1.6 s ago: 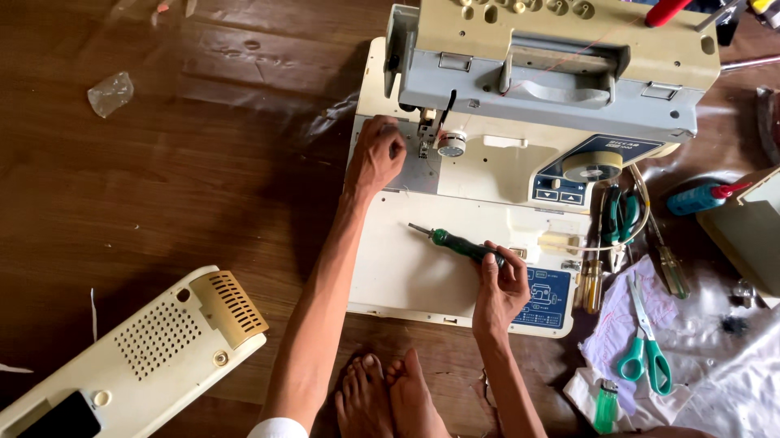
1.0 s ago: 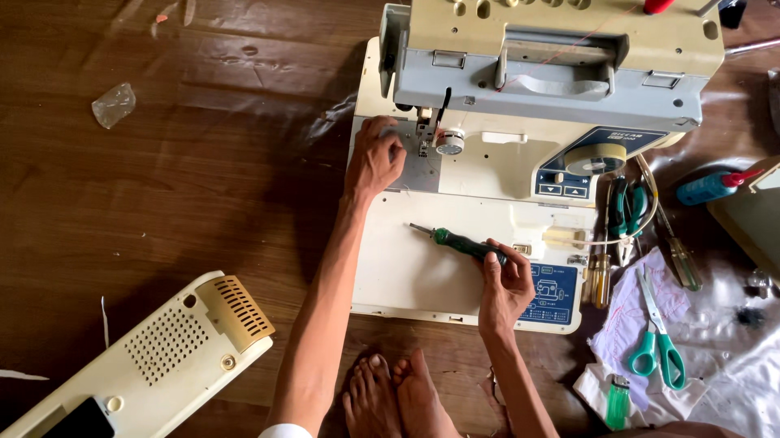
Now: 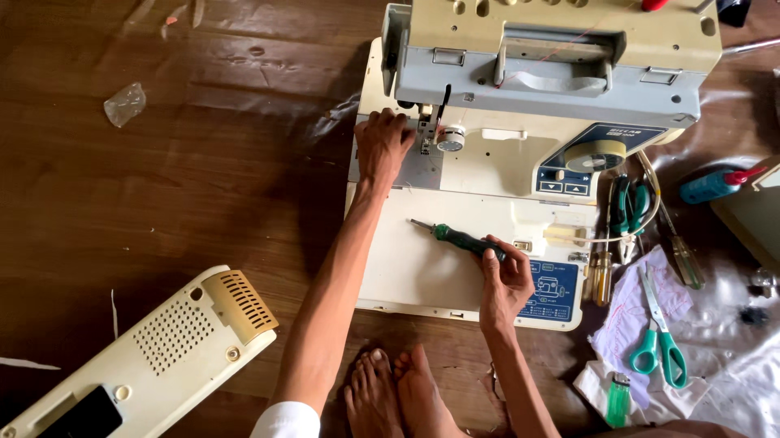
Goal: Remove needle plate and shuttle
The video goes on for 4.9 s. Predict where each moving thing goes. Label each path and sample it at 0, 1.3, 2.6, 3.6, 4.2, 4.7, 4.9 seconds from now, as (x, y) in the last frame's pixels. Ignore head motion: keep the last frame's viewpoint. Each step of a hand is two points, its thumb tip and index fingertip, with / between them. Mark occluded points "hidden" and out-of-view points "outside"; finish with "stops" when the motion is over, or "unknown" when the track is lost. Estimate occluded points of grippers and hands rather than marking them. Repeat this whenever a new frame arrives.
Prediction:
green-handled screwdriver: (463, 240) (459, 242) (459, 242) (459, 242) (462, 249) (477, 286) (466, 301)
right hand: (492, 250)/(499, 242) (487, 254)/(495, 244) (486, 254)/(492, 244) (487, 254)/(495, 245) (503, 251)/(505, 242) (517, 254)/(512, 251) (475, 266)/(480, 262)

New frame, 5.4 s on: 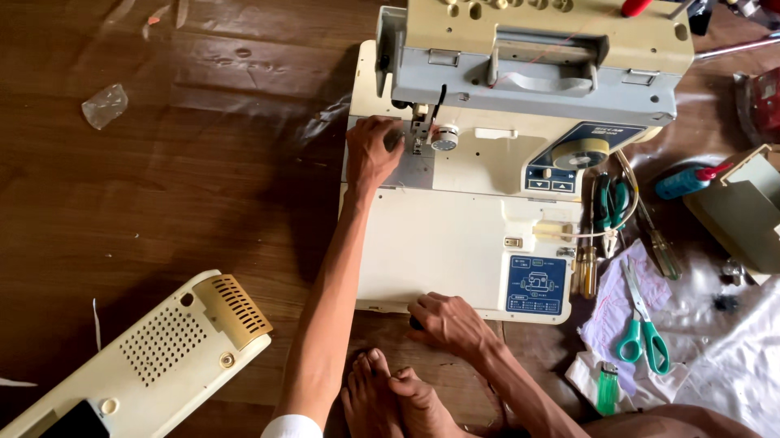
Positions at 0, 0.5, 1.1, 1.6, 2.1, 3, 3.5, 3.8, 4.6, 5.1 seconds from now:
green-handled screwdriver: (417, 322) (439, 336) stops
metal needle plate with feed slots: (408, 131) (408, 131) (408, 131) (408, 131) (408, 131) (408, 131) (408, 131) (408, 131) (397, 134) (381, 134)
left hand: (403, 137)/(401, 130) (403, 138)/(398, 135) (385, 125)/(382, 122) (308, 198)/(310, 188) (164, 343)/(151, 341) (157, 350)/(148, 339) (340, 169)/(322, 152) (355, 142)/(337, 128) (340, 123)/(336, 120) (319, 124)/(317, 124)
right hand: (406, 335)/(421, 320) (406, 293)/(412, 289) (420, 175)/(420, 166) (420, 181)/(421, 166) (416, 184)/(410, 179) (419, 187)/(415, 178) (419, 171)/(424, 159) (414, 170)/(421, 151) stops

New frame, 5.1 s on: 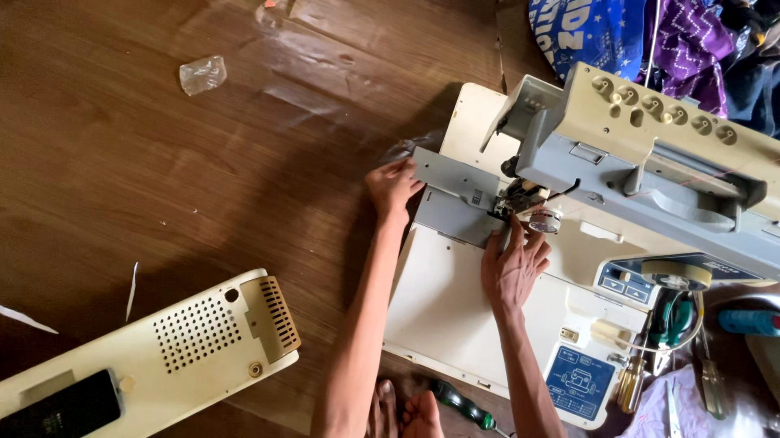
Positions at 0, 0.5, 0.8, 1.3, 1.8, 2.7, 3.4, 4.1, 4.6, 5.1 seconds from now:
metal needle plate with feed slots: (456, 178) (390, 168) (370, 171) (368, 178) (378, 176) (370, 168) stops
plain metal slide plate: (457, 217) (457, 217) (457, 217) (457, 217) (457, 217) (457, 217) (462, 214) (435, 202) (432, 198) (406, 187)
left hand: (415, 162)/(410, 159) (347, 170)/(344, 170) (328, 180)/(326, 180) (337, 186)/(325, 181) (375, 187)/(326, 177) (482, 220)/(472, 197) (448, 211)/(422, 198) (413, 191)/(399, 184) (410, 185)/(395, 177) (380, 177)/(363, 170)
right hand: (497, 237)/(510, 219) (497, 238)/(511, 219) (497, 237)/(509, 220) (520, 238)/(522, 231) (598, 219)/(596, 224) (589, 216)/(589, 224) (470, 238)/(494, 225) (456, 229)/(486, 213) (453, 219)/(479, 211) (443, 213)/(461, 195)

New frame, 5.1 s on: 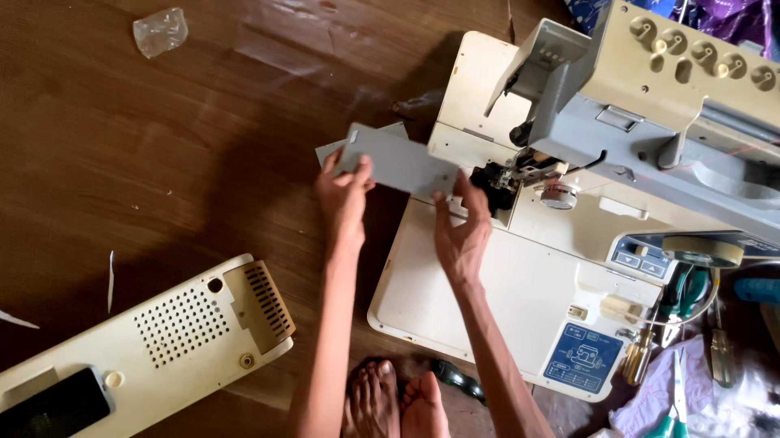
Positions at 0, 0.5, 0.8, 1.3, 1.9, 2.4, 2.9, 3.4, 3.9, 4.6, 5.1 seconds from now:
metal needle plate with feed slots: (334, 150) (334, 150) (334, 150) (334, 150) (334, 150) (334, 150) (356, 135) (282, 137) (253, 156) stops
plain metal slide plate: (397, 162) (315, 201) (303, 215) (315, 212) (311, 221) (319, 176) (298, 183) (243, 198) (271, 197) (276, 200) (291, 189)
left hand: (365, 155)/(346, 145) (260, 164)/(283, 167) (229, 175)/(277, 155) (254, 186)/(314, 156) (249, 173)/(296, 156) (395, 173)/(385, 132) (355, 147)/(346, 120) (286, 152)/(270, 131) (347, 174)/(329, 137) (344, 182)/(329, 148) (407, 185)/(398, 146)
right hand: (438, 193)/(458, 171) (359, 236)/(364, 219) (340, 255)/(338, 259) (322, 257)/(329, 209) (331, 304)/(337, 289) (401, 251)/(392, 244) (458, 221)/(456, 210) (458, 201)/(456, 188) (456, 204)/(456, 189) (453, 211)/(452, 196) (464, 224)/(460, 209)

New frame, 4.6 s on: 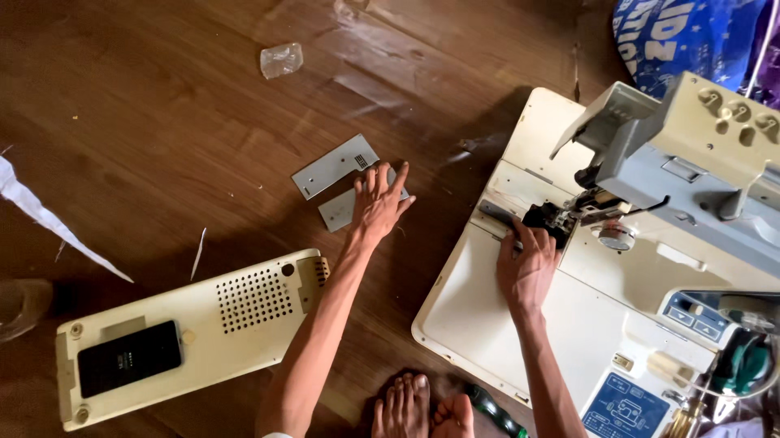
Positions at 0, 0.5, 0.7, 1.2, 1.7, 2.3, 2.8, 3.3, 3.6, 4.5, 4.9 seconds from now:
left hand: (412, 197)/(405, 165) (475, 204)/(473, 168) (527, 224)/(525, 195) (538, 225)/(531, 213) (534, 221)/(533, 218) (543, 233)/(529, 227) (548, 229)/(532, 225) (545, 229)/(532, 228) (542, 235)/(534, 235) (539, 247)/(534, 249) (564, 253)/(553, 249)
right hand: (512, 235)/(512, 221) (521, 248)/(518, 234) (553, 246)/(558, 240) (558, 233)/(564, 229) (560, 234)/(567, 229) (566, 239)/(571, 233) (570, 242)/(571, 234) (570, 241)/(571, 233) (570, 242)/(570, 233) (551, 251)/(554, 238) (543, 265)/(545, 262)

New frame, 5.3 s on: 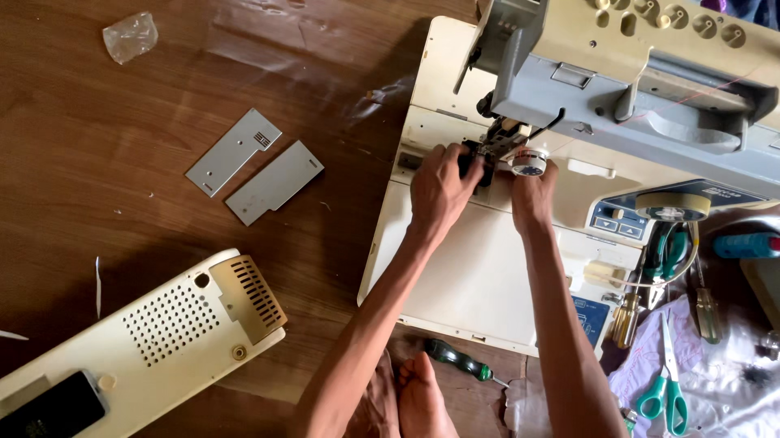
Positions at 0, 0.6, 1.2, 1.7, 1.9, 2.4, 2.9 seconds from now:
shiny metal bobbin case: hidden hidden hidden (461, 156) (445, 180) (490, 260) (612, 338)
left hand: (473, 160)/(465, 165) (489, 167)/(465, 163) (473, 169)/(470, 171) (463, 168)/(455, 176) (443, 183)/(438, 194) (498, 267)/(491, 269) (553, 323)/(563, 305)
right hand: (508, 143)/(504, 152) (476, 153)/(491, 150) (486, 143)/(513, 137) (476, 157)/(506, 148) (473, 155)/(504, 149) (501, 255)/(494, 249) (625, 349)/(613, 326)

